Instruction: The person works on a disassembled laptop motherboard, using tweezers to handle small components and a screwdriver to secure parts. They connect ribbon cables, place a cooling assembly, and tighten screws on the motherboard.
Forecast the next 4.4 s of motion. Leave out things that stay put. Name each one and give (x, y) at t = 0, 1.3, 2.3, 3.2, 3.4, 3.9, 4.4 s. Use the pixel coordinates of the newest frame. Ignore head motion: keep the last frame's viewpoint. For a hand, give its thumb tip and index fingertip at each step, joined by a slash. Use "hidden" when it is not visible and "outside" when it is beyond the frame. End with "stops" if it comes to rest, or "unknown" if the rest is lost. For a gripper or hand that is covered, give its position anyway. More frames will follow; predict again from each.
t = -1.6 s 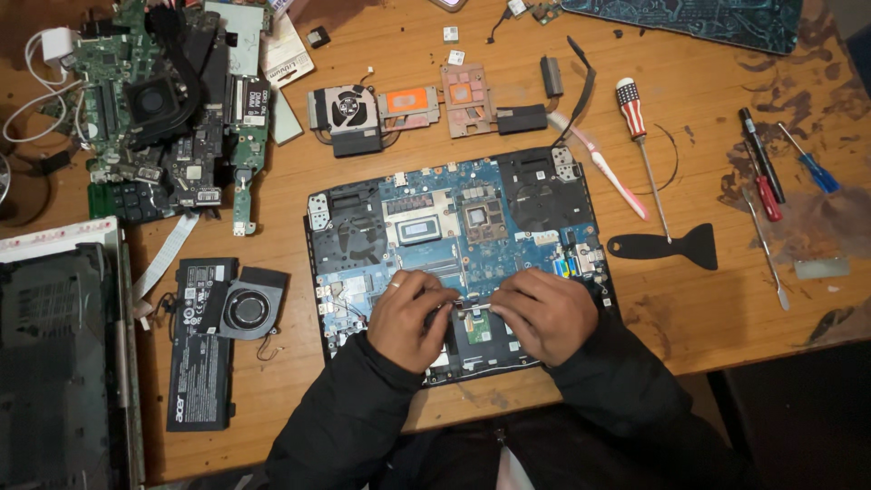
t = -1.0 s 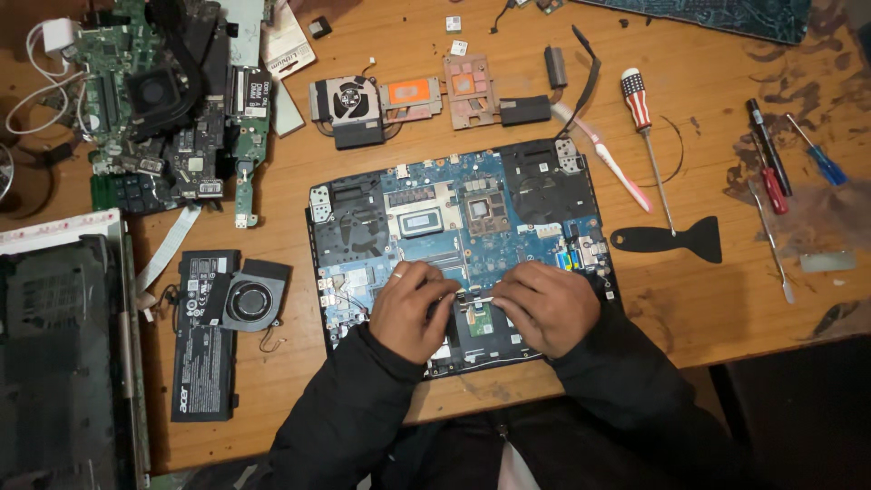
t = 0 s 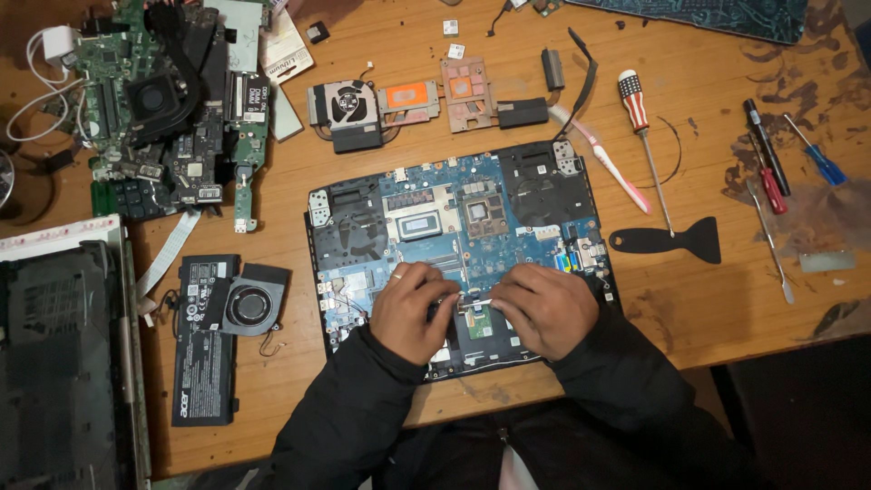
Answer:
metal tweezers: (490, 301) (489, 298) (493, 298) (530, 270) (530, 272) (603, 234) (611, 216)
right hand: (496, 304)/(494, 295) (497, 302)/(496, 292) (500, 298)/(499, 294) (539, 271)/(537, 259) (542, 274)/(540, 261) (612, 238)/(616, 228) (619, 222)/(622, 211)

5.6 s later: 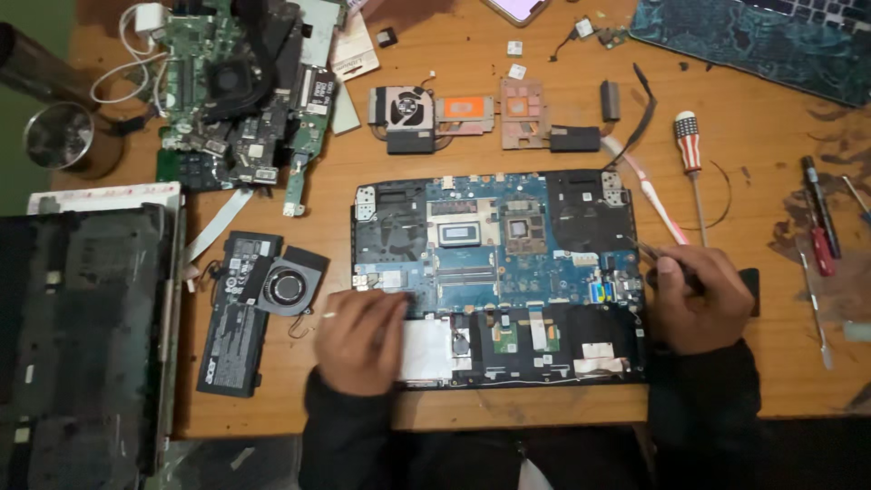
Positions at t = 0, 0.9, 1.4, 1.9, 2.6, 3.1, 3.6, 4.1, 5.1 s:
metal tweezers: (659, 257) (721, 245) (645, 274) (638, 266) (642, 256) (643, 251) (644, 248) (648, 247) (649, 259)
left hand: (398, 304)/(396, 293) (433, 311)/(428, 294) (466, 346)/(459, 321) (566, 320)/(565, 308) (563, 321)/(566, 304) (559, 318)/(563, 307) (557, 320)/(560, 308) stops
right hand: (665, 257)/(667, 251) (713, 256)/(727, 233) (636, 301)/(615, 289) (606, 307)/(609, 280) (611, 301)/(602, 278) (605, 294)/(612, 275) (606, 287)/(610, 272) (604, 285)/(614, 276) (614, 301)/(604, 280)

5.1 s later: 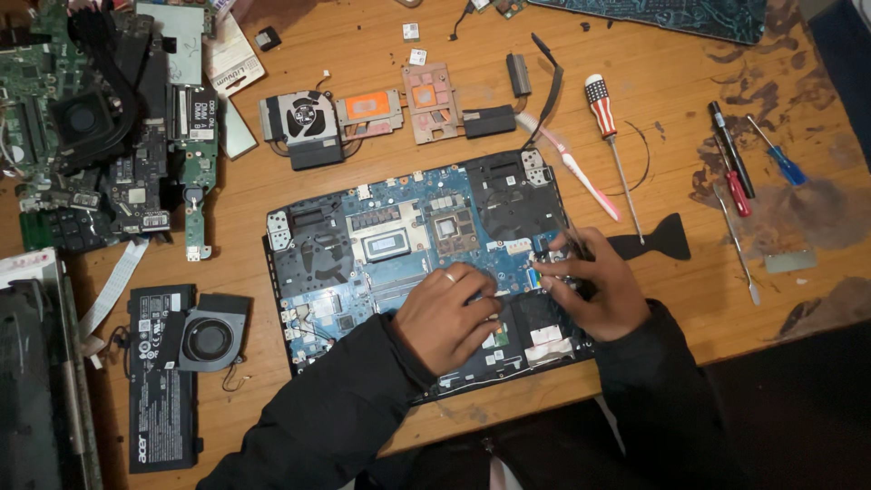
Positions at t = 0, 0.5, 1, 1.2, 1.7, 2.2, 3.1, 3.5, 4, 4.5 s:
metal tweezers: (576, 240) (571, 240) (565, 247) (571, 242) (570, 235) (565, 238) (554, 218) (529, 224) (534, 216) (536, 217)
right hand: (549, 287)/(536, 268) (545, 290)/(537, 269) (549, 292)/(530, 274) (549, 282)/(541, 268) (542, 281)/(542, 266) (549, 282)/(532, 279) (542, 262)/(541, 250) stops

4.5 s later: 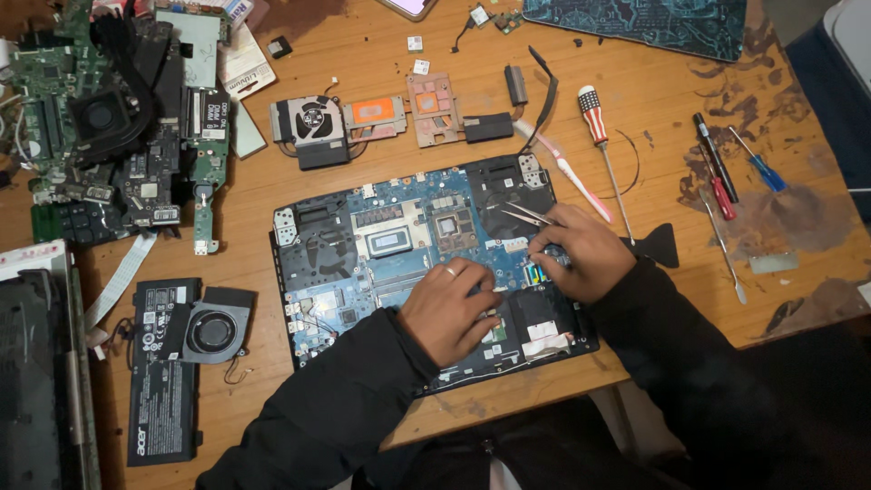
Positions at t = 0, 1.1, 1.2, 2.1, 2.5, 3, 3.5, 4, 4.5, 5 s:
metal tweezers: (533, 216) (627, 213) (632, 210) (571, 226) (556, 241) (570, 222) (457, 265) (363, 262) (358, 270) (357, 276)
left hand: (493, 325)/(493, 307) (270, 361)/(259, 345) (281, 349)/(268, 333) (330, 339)/(321, 335) (320, 332)/(313, 321) (296, 313)/(292, 307) (294, 314)/(290, 310) (293, 316)/(281, 302) (292, 320)/(280, 303) (299, 314)/(292, 311)
right hand: (538, 260)/(537, 253) (610, 203)/(616, 188) (612, 201)/(615, 192) (579, 221)/(577, 198) (567, 231)/(564, 208) (557, 237)/(560, 222) (429, 291)/(433, 279) (341, 277)/(334, 275) (336, 287)/(334, 283) (335, 295)/(331, 283)

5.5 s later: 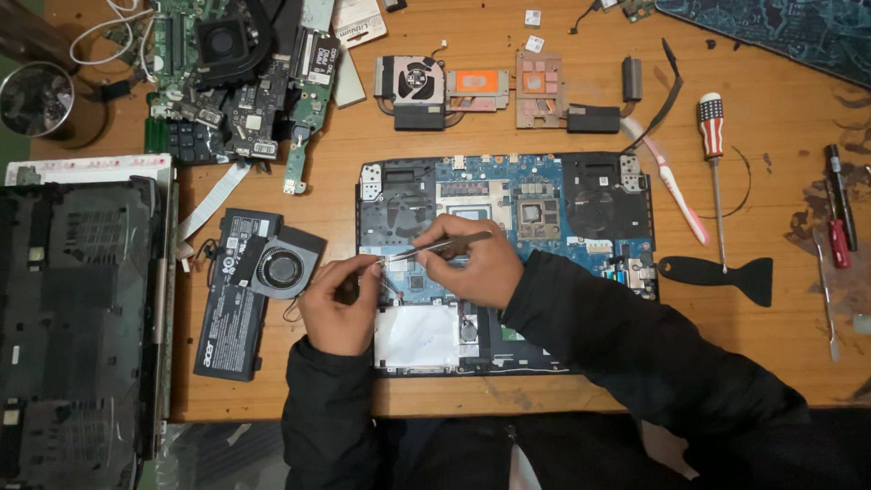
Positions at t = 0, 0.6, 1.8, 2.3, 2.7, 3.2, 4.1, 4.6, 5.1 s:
thin antenna wires: (389, 284) (375, 266) (373, 268) (373, 268) (374, 268) (374, 267) (377, 267) stops

